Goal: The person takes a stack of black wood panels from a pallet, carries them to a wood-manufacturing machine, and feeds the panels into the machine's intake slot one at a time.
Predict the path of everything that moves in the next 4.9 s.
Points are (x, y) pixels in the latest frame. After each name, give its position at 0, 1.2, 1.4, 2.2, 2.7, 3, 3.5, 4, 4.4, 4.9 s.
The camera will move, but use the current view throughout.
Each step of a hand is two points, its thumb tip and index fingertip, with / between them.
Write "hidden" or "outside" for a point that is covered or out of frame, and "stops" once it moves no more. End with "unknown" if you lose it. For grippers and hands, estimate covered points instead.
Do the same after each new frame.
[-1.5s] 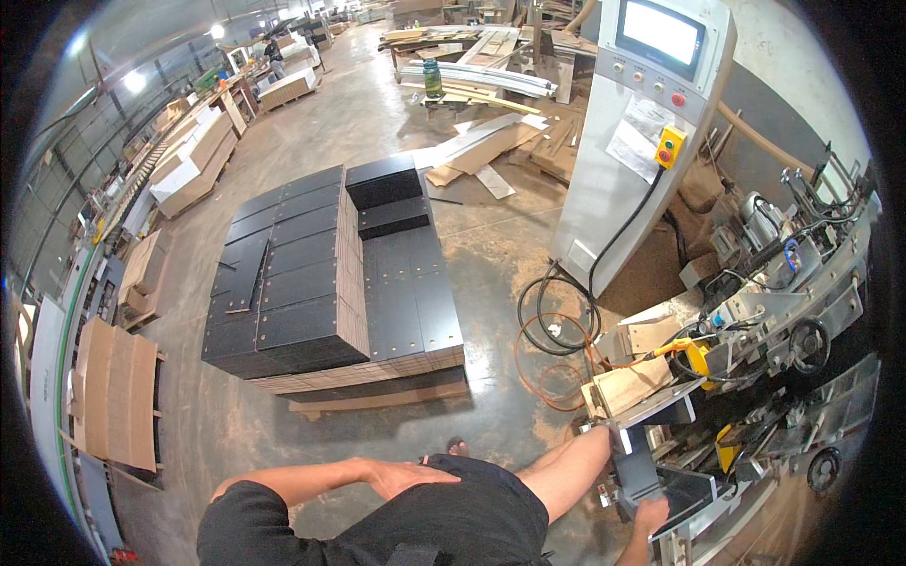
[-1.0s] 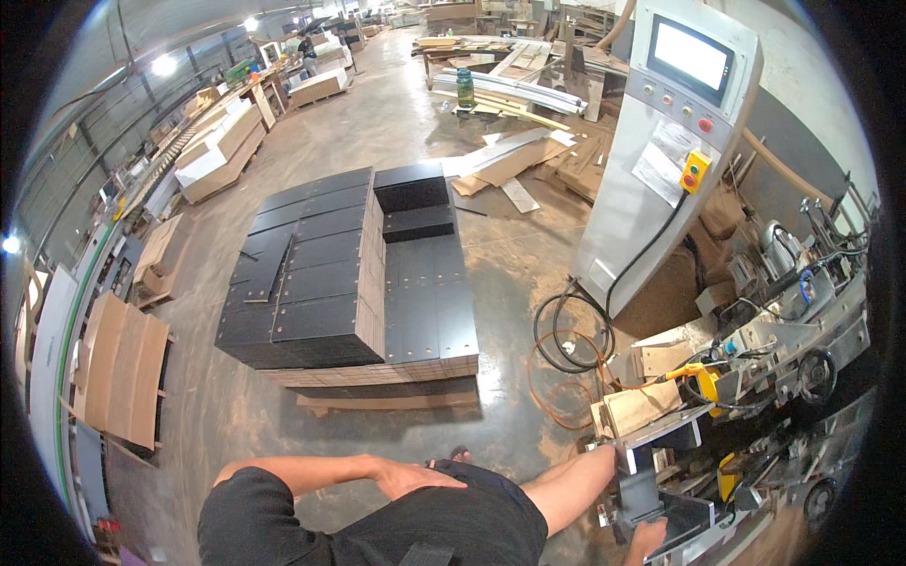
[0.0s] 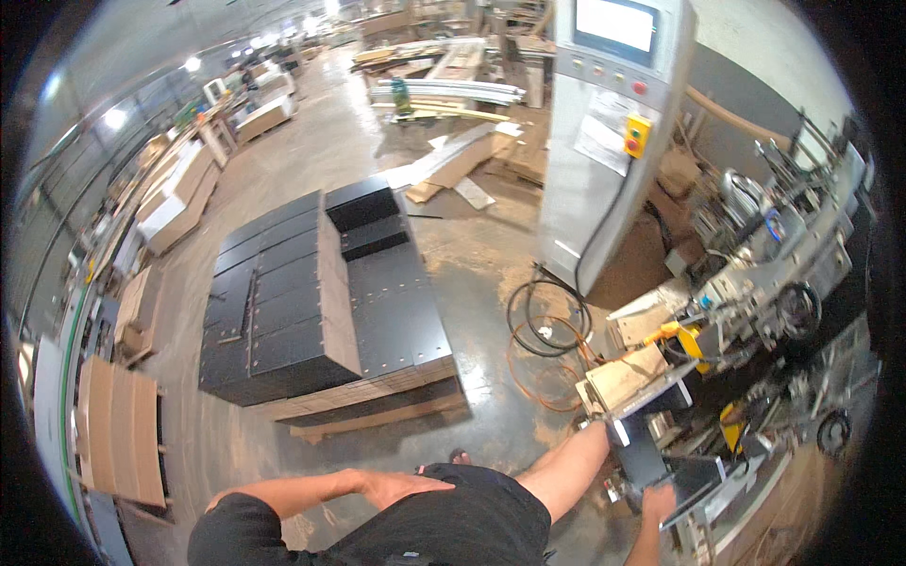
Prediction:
left hand: (409, 528)/(453, 486) (425, 517)/(463, 484) (425, 515)/(463, 482) (409, 529)/(457, 490) (410, 534)/(459, 495) (415, 532)/(463, 494) (409, 519)/(458, 486) (414, 518)/(460, 486) (409, 513)/(458, 479) (401, 518)/(446, 483)

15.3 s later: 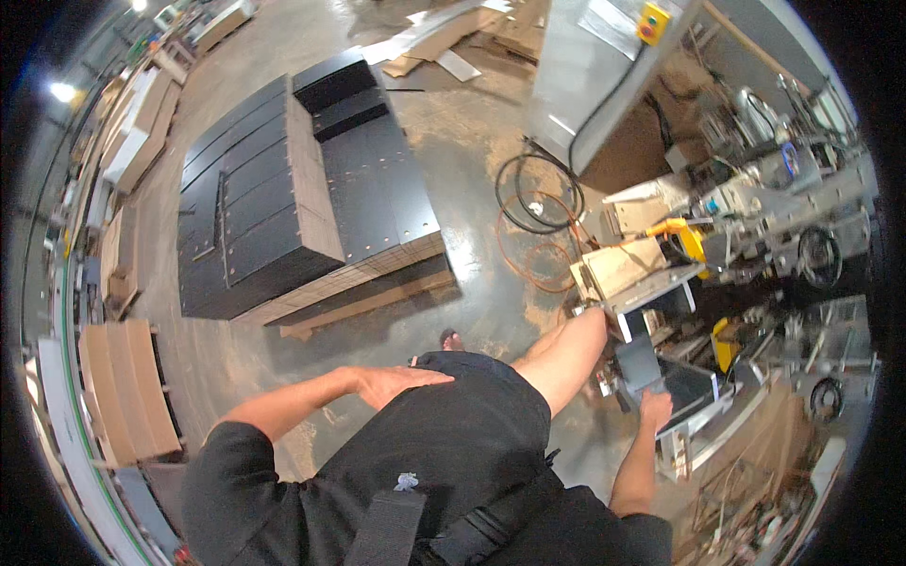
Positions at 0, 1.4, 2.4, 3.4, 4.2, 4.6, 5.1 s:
stack of black wood panels: (638, 361) (638, 361) (630, 352) (678, 369) (571, 160) (553, 65) (502, 24)
left hand: (405, 430)/(450, 380) (425, 405)/(475, 368) (422, 402)/(449, 368) (389, 398)/(436, 351) (502, 265)/(467, 180) (553, 123)/(483, 74) (501, 73)/(443, 62)
right hand: (650, 390)/(658, 399) (654, 376)/(655, 379) (628, 353)/(625, 339) (682, 392)/(682, 376) (598, 185)/(580, 163) (589, 92)/(562, 81) (566, 16)/(533, 13)

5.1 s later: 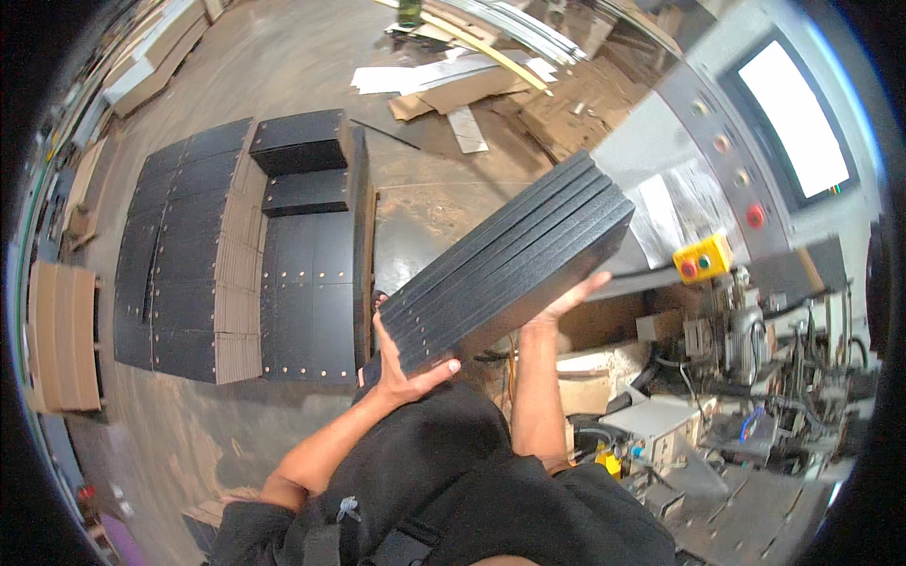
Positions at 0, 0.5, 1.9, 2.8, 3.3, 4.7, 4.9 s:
stack of black wood panels: (507, 263) (421, 173) (314, 185) (302, 185) stops
left hand: (457, 365)/(395, 298) (362, 220)/(344, 193) (281, 190)/(264, 203) (294, 190)/(307, 201) (298, 181)/(314, 204) (397, 326)/(404, 328) (428, 343)/(439, 346)
right hand: (606, 277)/(569, 230) (546, 137)/(516, 132) (363, 183)/(358, 197) (356, 162)/(354, 173) (323, 111)/(332, 132) (329, 159)/(341, 182) (334, 172)/(348, 183)

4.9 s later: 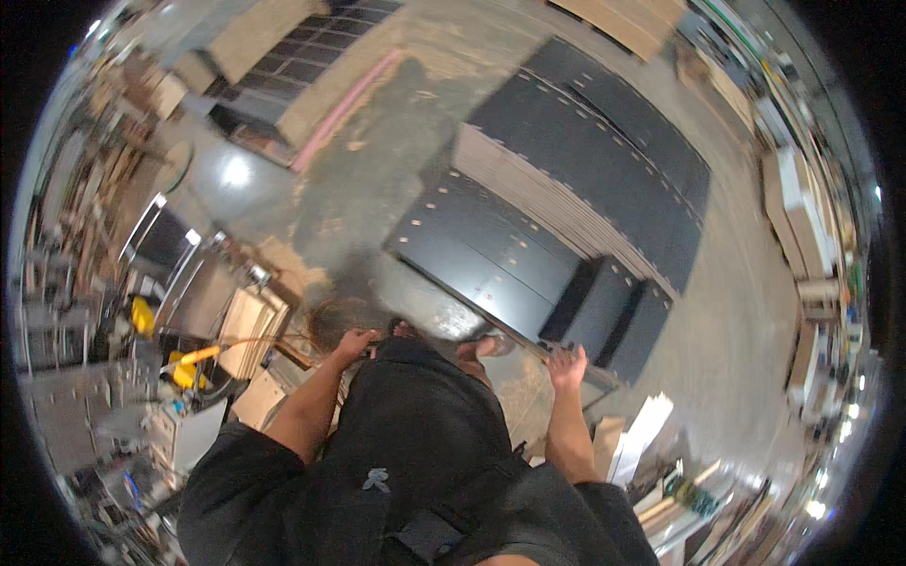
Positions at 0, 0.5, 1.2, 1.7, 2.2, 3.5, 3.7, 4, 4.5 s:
left hand: (377, 331)/(371, 336) (342, 339)/(347, 347) (297, 302)/(306, 308) (293, 253)/(298, 267) (269, 234)/(272, 236) (297, 135)/(296, 142) (316, 124)/(313, 132) (322, 131)/(319, 139) (316, 136)/(314, 142)
right hand: (582, 345)/(566, 350) (460, 325)/(466, 323) (396, 221)/(400, 225) (394, 208)/(400, 214) (355, 180)/(364, 186) (433, 277)/(432, 296) (448, 276)/(443, 294) (412, 269)/(395, 266) (422, 278)/(403, 282)

